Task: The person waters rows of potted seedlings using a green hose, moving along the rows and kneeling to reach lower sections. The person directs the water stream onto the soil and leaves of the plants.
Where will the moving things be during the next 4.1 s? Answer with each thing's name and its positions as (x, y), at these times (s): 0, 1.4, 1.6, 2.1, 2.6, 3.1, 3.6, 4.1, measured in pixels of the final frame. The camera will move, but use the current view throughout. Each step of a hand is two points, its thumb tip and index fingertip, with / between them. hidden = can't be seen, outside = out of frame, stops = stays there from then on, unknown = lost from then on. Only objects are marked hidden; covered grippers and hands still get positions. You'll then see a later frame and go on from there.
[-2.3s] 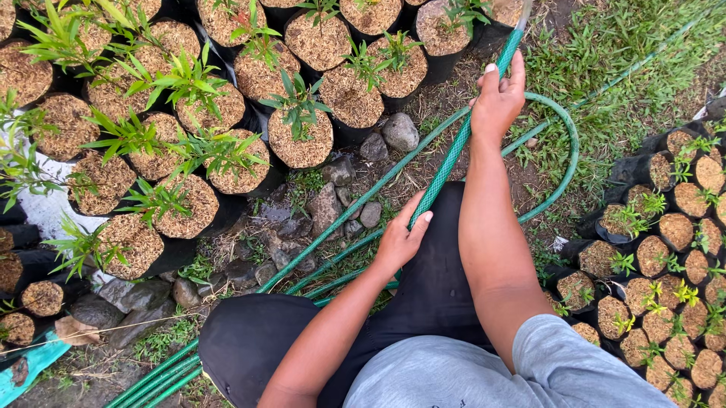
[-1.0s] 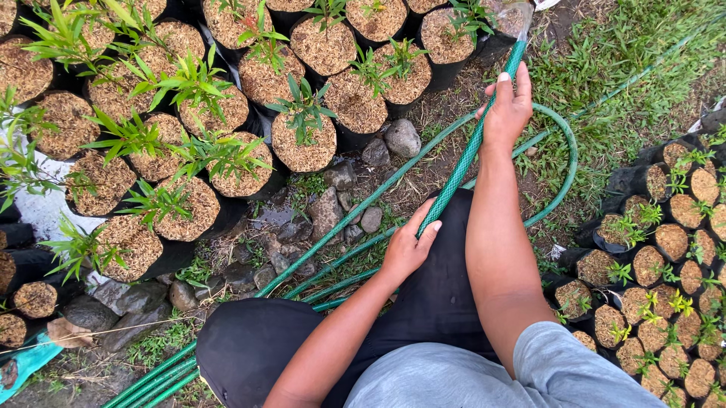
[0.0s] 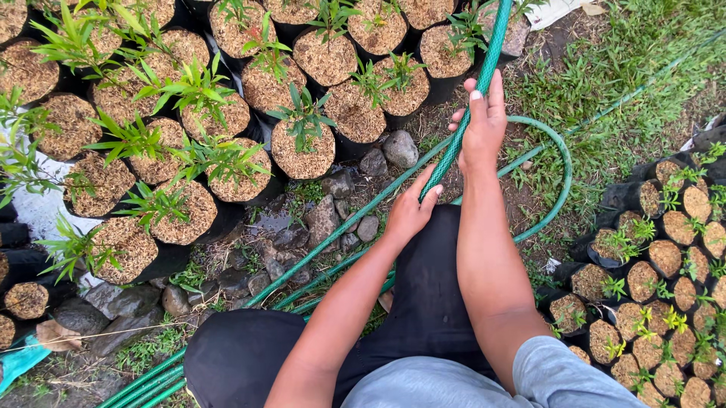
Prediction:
right hand: (476, 92)/(497, 69) (476, 94)/(495, 73) (475, 95)/(495, 73) (458, 96)/(469, 75) stops

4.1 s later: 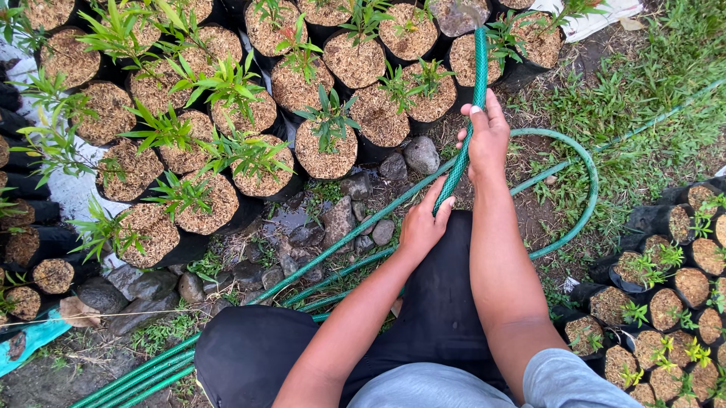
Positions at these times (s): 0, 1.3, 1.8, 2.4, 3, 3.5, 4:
green garden hose: (459, 167) (453, 170) (453, 170) (454, 169) (454, 170) (450, 176) (430, 189)
left hand: (453, 202)/(444, 175) (450, 206)/(439, 179) (450, 206)/(440, 179) (450, 204)/(440, 179) (450, 206)/(440, 179) (452, 210)/(439, 182) (431, 230)/(418, 203)
right hand: (475, 109)/(488, 89) (457, 115)/(461, 95) (456, 114)/(460, 94) (456, 114)/(460, 95) (456, 115)/(459, 96) (442, 118)/(440, 99) (420, 136)/(422, 112)

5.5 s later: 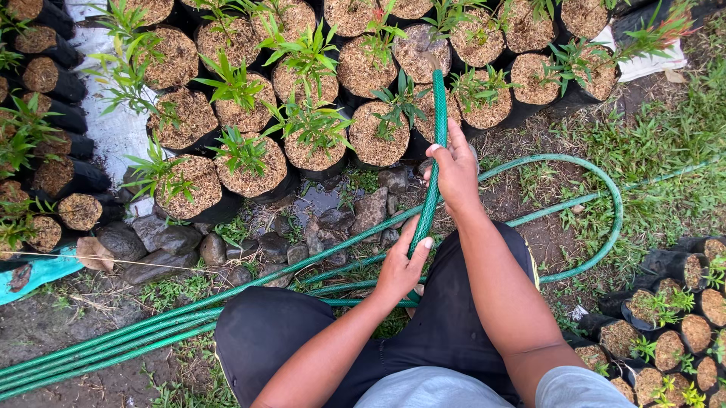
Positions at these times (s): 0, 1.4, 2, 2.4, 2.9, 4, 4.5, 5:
green garden hose: (431, 202) (407, 216) (406, 215) (403, 214) (403, 212) (401, 215) stops
left hand: (429, 242)/(418, 216) (414, 260)/(400, 229) (413, 259)/(399, 228) (413, 258)/(399, 228) (413, 256)/(398, 226) (410, 255)/(394, 225) (413, 258)/(397, 228) (415, 261)/(396, 227)
right hand: (433, 149)/(449, 117) (398, 164)/(405, 132) (396, 163)/(403, 131) (393, 160)/(401, 129) (392, 159)/(400, 127) (392, 160)/(399, 130) (382, 165)/(382, 134) (376, 168)/(369, 138)

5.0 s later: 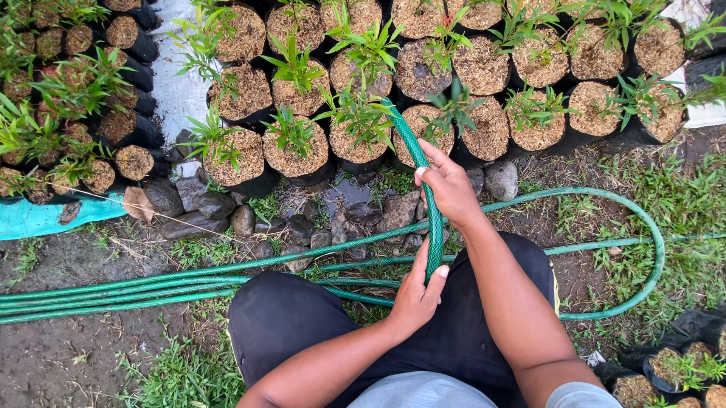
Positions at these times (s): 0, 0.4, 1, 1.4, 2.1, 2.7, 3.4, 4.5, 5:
green garden hose: (436, 224) (435, 224) (434, 224) (433, 223) (432, 224) (426, 232) (419, 231) (418, 227) (416, 226)
left hand: (445, 270)/(430, 233) (445, 269)/(429, 233) (442, 269)/(426, 233) (442, 269)/(426, 233) (442, 269)/(427, 234) (443, 278)/(425, 246) (439, 272)/(418, 242) (428, 270)/(419, 240) (429, 269)/(420, 239)
right hand: (421, 172)/(418, 142) (420, 171)/(418, 139) (418, 170)/(417, 138) (419, 171)/(416, 138) (417, 170)/(415, 139) (397, 186)/(388, 149) (392, 184)/(388, 148) (395, 183)/(390, 149) (391, 183)/(384, 148)

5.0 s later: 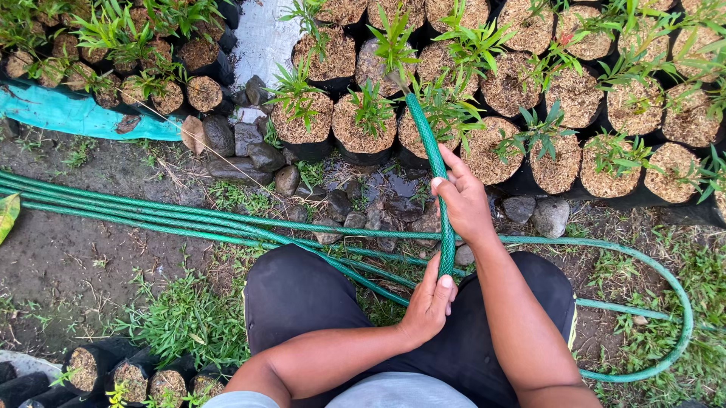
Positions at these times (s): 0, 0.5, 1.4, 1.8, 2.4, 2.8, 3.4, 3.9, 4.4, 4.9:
green garden hose: (447, 232) (446, 233) (447, 235) (447, 236) (446, 234) (430, 229) (420, 200) (420, 202) (419, 200) (428, 198)
left hand: (448, 277)/(446, 246) (451, 279)/(448, 248) (455, 282)/(451, 251) (455, 282)/(451, 252) (455, 282)/(450, 252) (441, 257)/(440, 231) (428, 215)/(417, 187) (428, 215)/(418, 187) (427, 213)/(419, 185) (434, 215)/(431, 187)
right hand: (437, 183)/(440, 146) (428, 183)/(428, 145) (427, 188)/(424, 147) (427, 188)/(423, 148) (425, 189)/(423, 150) (412, 193)/(413, 150) (411, 182)/(422, 143) (412, 183)/(424, 143) (411, 181)/(422, 141) (426, 178)/(444, 141)

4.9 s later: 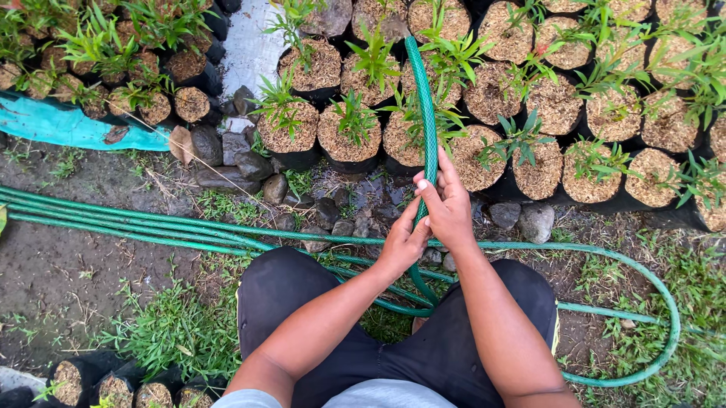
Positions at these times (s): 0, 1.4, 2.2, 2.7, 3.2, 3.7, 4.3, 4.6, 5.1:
left hand: (430, 220)/(427, 192) (423, 225)/(424, 198) (423, 227)/(422, 198) (419, 223)/(425, 200) (412, 215)/(422, 203) (411, 210)/(422, 203) (420, 207)/(430, 202) stops
right hand: (422, 184)/(439, 148) (422, 190)/(447, 157) (415, 188)/(435, 154) (424, 187)/(452, 157) (421, 192)/(454, 160) (418, 189)/(450, 156) (428, 187)/(462, 155) (432, 186)/(468, 158) (432, 187)/(468, 158)

